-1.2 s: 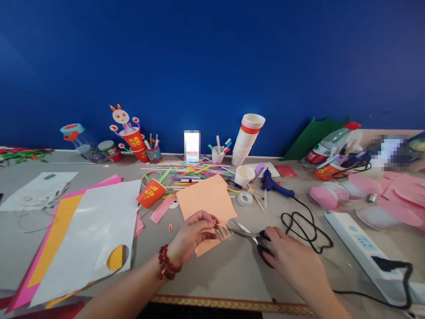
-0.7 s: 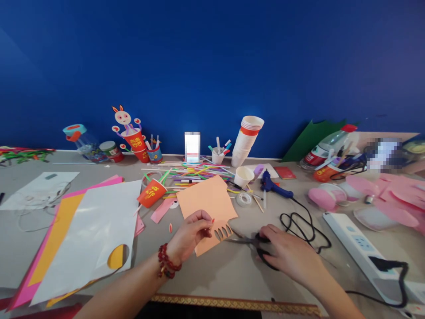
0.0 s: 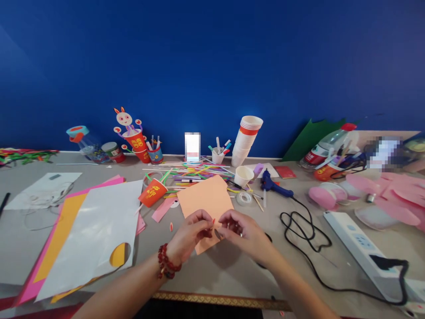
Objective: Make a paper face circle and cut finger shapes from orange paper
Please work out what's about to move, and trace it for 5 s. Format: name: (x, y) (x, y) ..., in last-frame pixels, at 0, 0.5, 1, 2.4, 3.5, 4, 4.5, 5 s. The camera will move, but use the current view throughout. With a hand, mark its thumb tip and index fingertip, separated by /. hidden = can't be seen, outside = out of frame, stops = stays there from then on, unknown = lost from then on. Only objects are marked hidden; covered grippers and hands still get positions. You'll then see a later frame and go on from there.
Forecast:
small orange paper cutout with red center: (171, 226) (171, 226) (171, 226) (205, 218) (202, 220) (203, 220) (203, 220) hidden
red paper cup with green straws: (153, 192) (153, 192) (153, 192) (153, 192) (153, 192) (155, 189) (157, 197) (205, 226)
left hand: (214, 223)/(210, 224) (190, 241)/(193, 236) (169, 228)/(173, 222) (203, 220)/(208, 216) (200, 216)/(203, 213) (159, 195)/(152, 176) (165, 206)/(143, 181) (209, 242)/(180, 201)
right hand: (220, 228)/(222, 226) (211, 229)/(214, 223) (208, 225)/(209, 224) (211, 219)/(212, 217) (215, 219)/(207, 216) (212, 216)/(208, 218) (210, 217)/(207, 216) (214, 240)/(211, 207)

